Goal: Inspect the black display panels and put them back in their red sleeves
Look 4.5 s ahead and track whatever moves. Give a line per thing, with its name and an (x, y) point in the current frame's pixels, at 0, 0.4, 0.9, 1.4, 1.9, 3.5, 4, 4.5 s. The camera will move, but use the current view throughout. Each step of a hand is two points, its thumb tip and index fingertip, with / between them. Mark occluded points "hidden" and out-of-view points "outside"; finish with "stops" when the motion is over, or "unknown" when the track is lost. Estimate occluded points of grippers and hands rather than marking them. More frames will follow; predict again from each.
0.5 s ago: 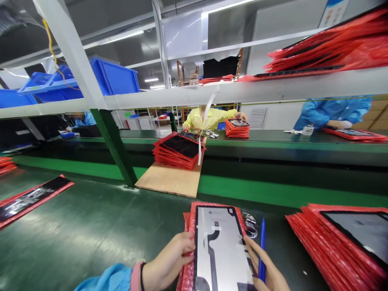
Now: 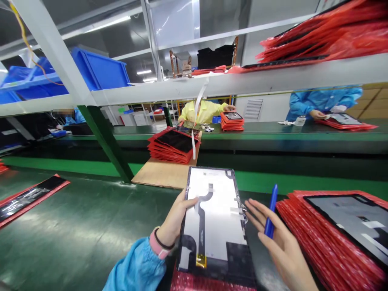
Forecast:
black display panel: (214, 222) (212, 184) (211, 183) (210, 184) (210, 186) (232, 186) (239, 174) (217, 174)
blue pen: (271, 212) (326, 201) (256, 200) (275, 213) (300, 194) hidden (297, 212) (275, 206)
left hand: (203, 198)/(201, 185) (194, 167)/(189, 153) (193, 166)/(188, 154) (190, 167)/(183, 153) (188, 168)/(181, 153) (231, 220)/(244, 198) (193, 175)/(194, 178) (169, 165)/(170, 164)
right hand: (260, 226)/(255, 203) (296, 204)/(304, 193) (233, 190)/(241, 192) (240, 191)/(259, 211) (287, 169)/(263, 171) unknown

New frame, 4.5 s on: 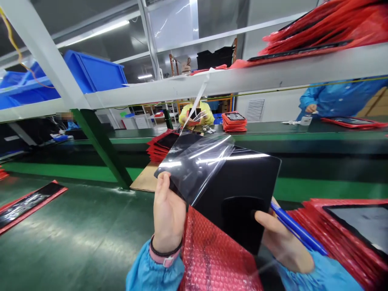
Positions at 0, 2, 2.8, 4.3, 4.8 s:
black display panel: (221, 184) (195, 195) (210, 217) (257, 224) (255, 225)
blue pen: (298, 230) (338, 263) (257, 237) (317, 203) (316, 193)
left hand: (166, 174)/(167, 173) (147, 171)/(148, 173) (177, 187)/(177, 177) outside/(200, 207) (189, 212)/(198, 175)
right hand: (252, 205)/(238, 174) (253, 213)/(247, 234) (226, 231)/(267, 188) (281, 185)/(290, 178) (290, 184)/(297, 171)

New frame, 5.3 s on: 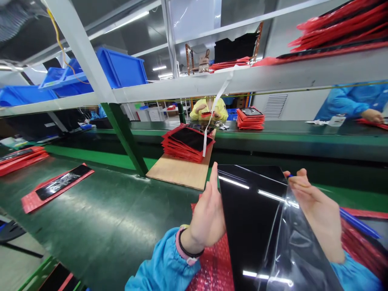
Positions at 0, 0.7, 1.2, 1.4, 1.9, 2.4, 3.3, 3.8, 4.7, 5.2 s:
black display panel: (270, 234) hidden hidden outside outside outside (162, 241) (164, 241) (159, 238) (159, 238)
black display panel: hidden hidden hidden hidden hidden hidden (227, 259) (227, 259) (229, 259) (223, 246)
blue pen: (349, 218) (372, 239) (295, 229) (289, 226) (291, 239) (268, 287) outside (273, 282) (284, 273) outside
red bubble-wrap sleeve: (215, 263) (215, 263) (215, 263) (215, 263) (215, 263) (226, 270) (163, 242) (165, 243) (157, 238) (157, 238)
left hand: (208, 178)/(216, 163) (212, 195)/(224, 172) (224, 229)/(209, 186) (205, 214)/(202, 195) (204, 228)/(203, 213) (199, 262)/(200, 253) (154, 227)/(160, 212) (167, 219)/(167, 208) (210, 235)/(207, 226) (210, 226)/(208, 208)
right hand: (294, 182)/(301, 176) (307, 201)/(318, 189) (268, 209)/(274, 197) (268, 213)/(267, 204) (269, 220)/(270, 209) (245, 267)/(239, 256) (279, 257)/(261, 240) (238, 264)/(250, 282) (251, 253)/(258, 268) (281, 250)/(267, 261)

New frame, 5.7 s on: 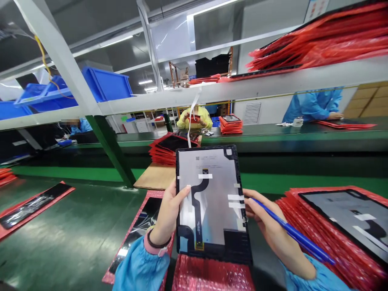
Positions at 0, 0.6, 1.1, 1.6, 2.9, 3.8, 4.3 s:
black display panel: (211, 202) (233, 199) (240, 190) (227, 190) (192, 188) (209, 204) (210, 211)
blue pen: (291, 230) (297, 228) (303, 225) (299, 224) (275, 236) (281, 225) (257, 228)
left hand: (190, 185)/(189, 173) (214, 207)/(231, 199) (190, 186)/(192, 187) (173, 175)/(175, 173) (145, 176)/(146, 177) (170, 178)/(174, 185) (175, 186)/(186, 186)

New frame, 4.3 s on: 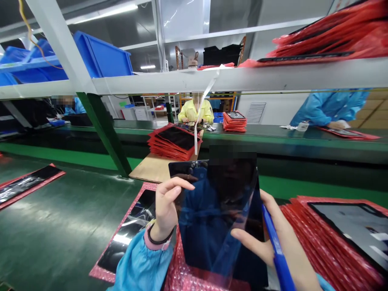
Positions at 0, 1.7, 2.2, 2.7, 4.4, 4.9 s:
black display panel: (219, 220) (257, 231) (253, 229) (250, 226) (255, 230) (252, 232)
blue pen: (276, 247) (326, 223) (323, 215) (320, 208) (310, 204) hidden
left hand: (180, 186)/(192, 188) (223, 239)/(184, 201) (215, 218)/(215, 181) (225, 237)/(201, 171) (224, 239)/(202, 190) (218, 233)/(208, 188)
right hand: (232, 224)/(244, 186) (283, 212)/(312, 209) unknown

